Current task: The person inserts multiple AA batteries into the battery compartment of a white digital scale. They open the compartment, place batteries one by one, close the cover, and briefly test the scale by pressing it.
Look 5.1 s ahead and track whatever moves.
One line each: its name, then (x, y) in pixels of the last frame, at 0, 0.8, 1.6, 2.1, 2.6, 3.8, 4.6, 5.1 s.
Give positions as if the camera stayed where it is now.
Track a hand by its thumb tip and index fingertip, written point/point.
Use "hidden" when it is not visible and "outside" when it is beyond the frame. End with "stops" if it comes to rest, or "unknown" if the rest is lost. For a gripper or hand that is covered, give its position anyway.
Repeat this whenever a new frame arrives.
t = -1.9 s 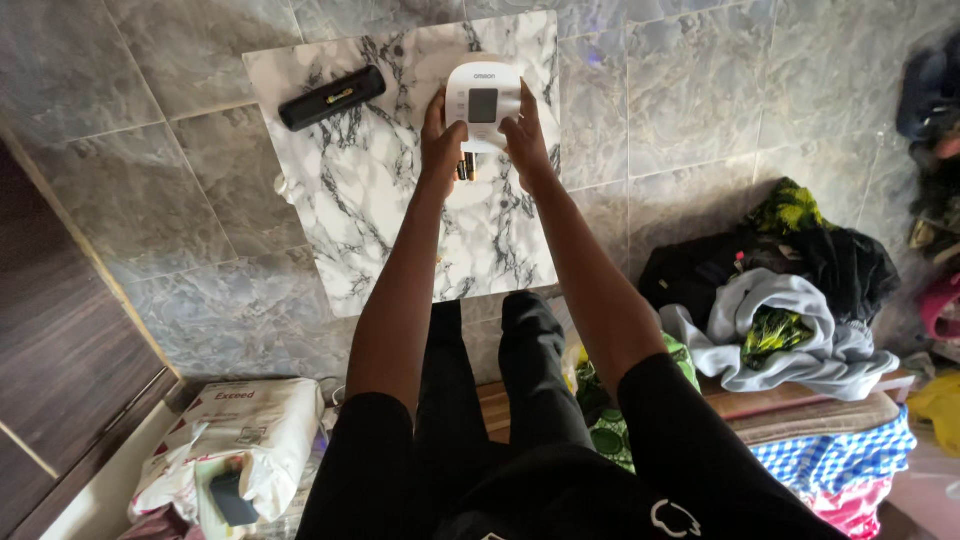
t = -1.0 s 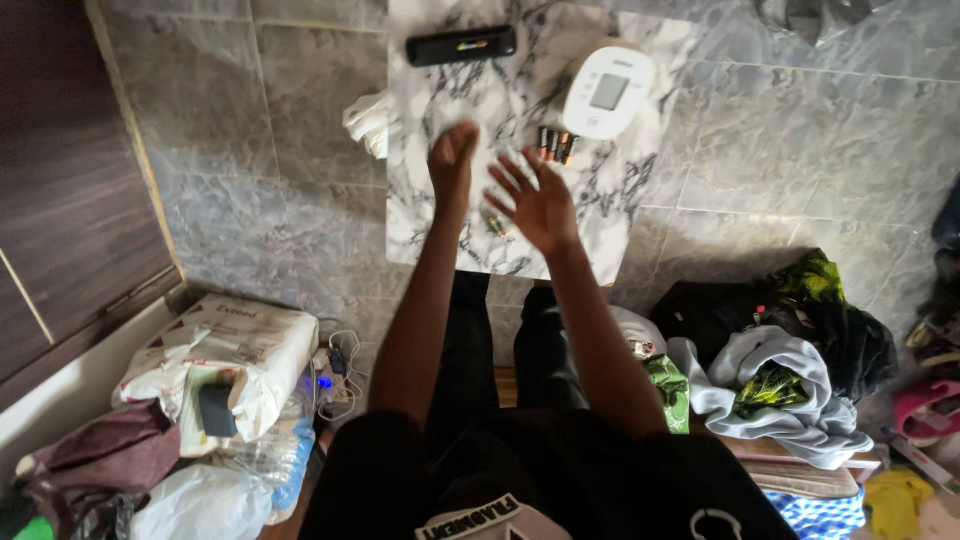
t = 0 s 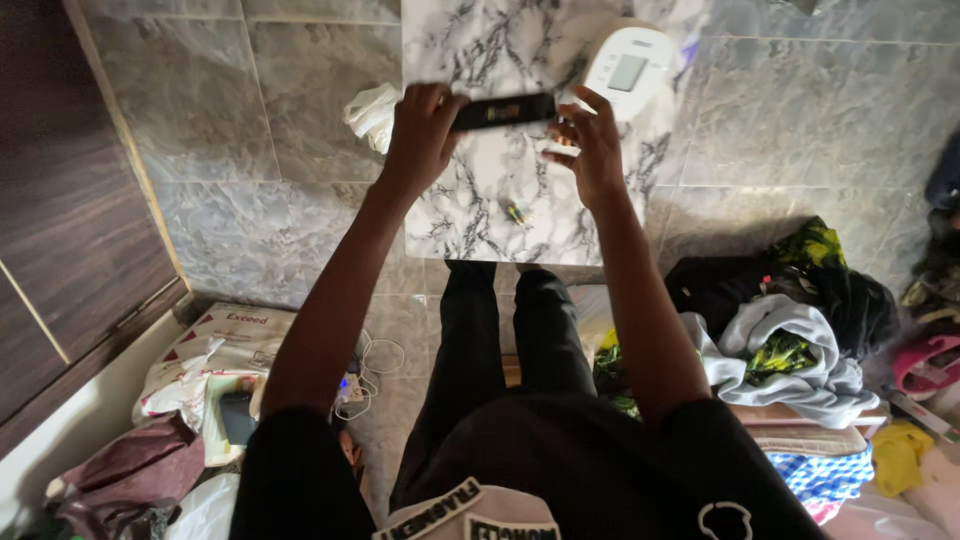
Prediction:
black remote control: (495, 112) (678, 352) (723, 393) (798, 379) (806, 376) (592, 220) (572, 202) (513, 139)
single green battery: (504, 112) (679, 349) (704, 364) (667, 331) (635, 301) (485, 135) (475, 130) (475, 130)
left hand: (460, 136)/(464, 99) outside/(701, 408) outside/(814, 527) (716, 438)/(826, 465) (704, 426)/(783, 415) (489, 141)/(485, 135) (481, 147)/(466, 150) (474, 217)/(471, 221)
right hand: (576, 109)/(578, 89) outside outside outside outside/(905, 539) (622, 218)/(598, 219) (592, 204)/(577, 202) (520, 136)/(526, 127)

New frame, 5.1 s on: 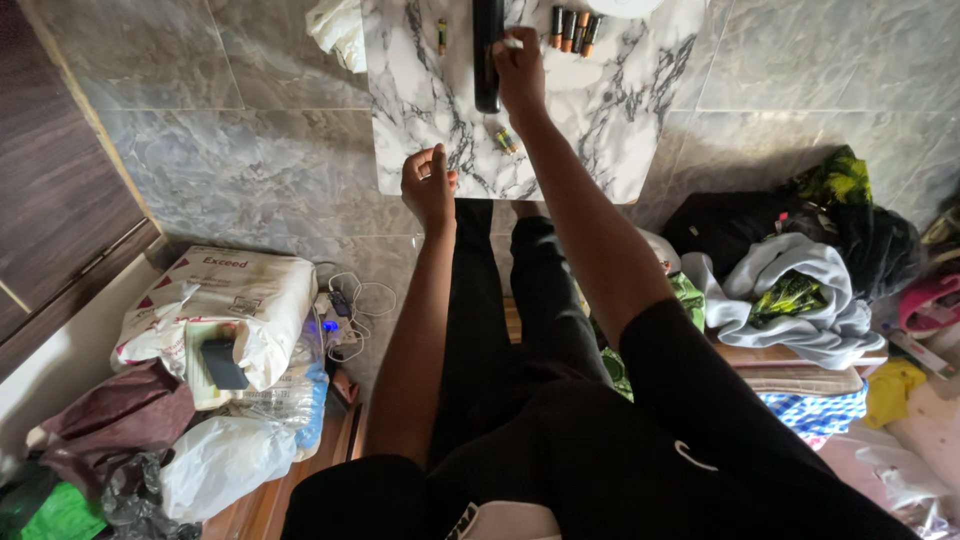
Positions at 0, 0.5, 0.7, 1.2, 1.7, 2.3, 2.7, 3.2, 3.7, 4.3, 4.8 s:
pair of green batteries: (506, 141) (506, 141) (506, 141) (516, 135) (658, 389) outside outside outside (779, 492) (744, 435) (640, 389)
left hand: (439, 147)/(437, 151) (465, 159)/(463, 159) (483, 165)/(477, 162) (457, 171)/(457, 159) (673, 448)/(682, 416) (772, 518)/(756, 447) (786, 533)/(804, 510) outside/(853, 523) (763, 464)/(775, 416) (744, 427)/(752, 381) (618, 360)/(613, 323)
right hand: (495, 42)/(502, 30) (527, 103)/(536, 99) (519, 153)/(532, 137) (522, 151)/(531, 153) (674, 397)/(685, 382) outside outside outside (838, 502)/(831, 475) (793, 410)/(831, 396) (672, 401)/(666, 365)

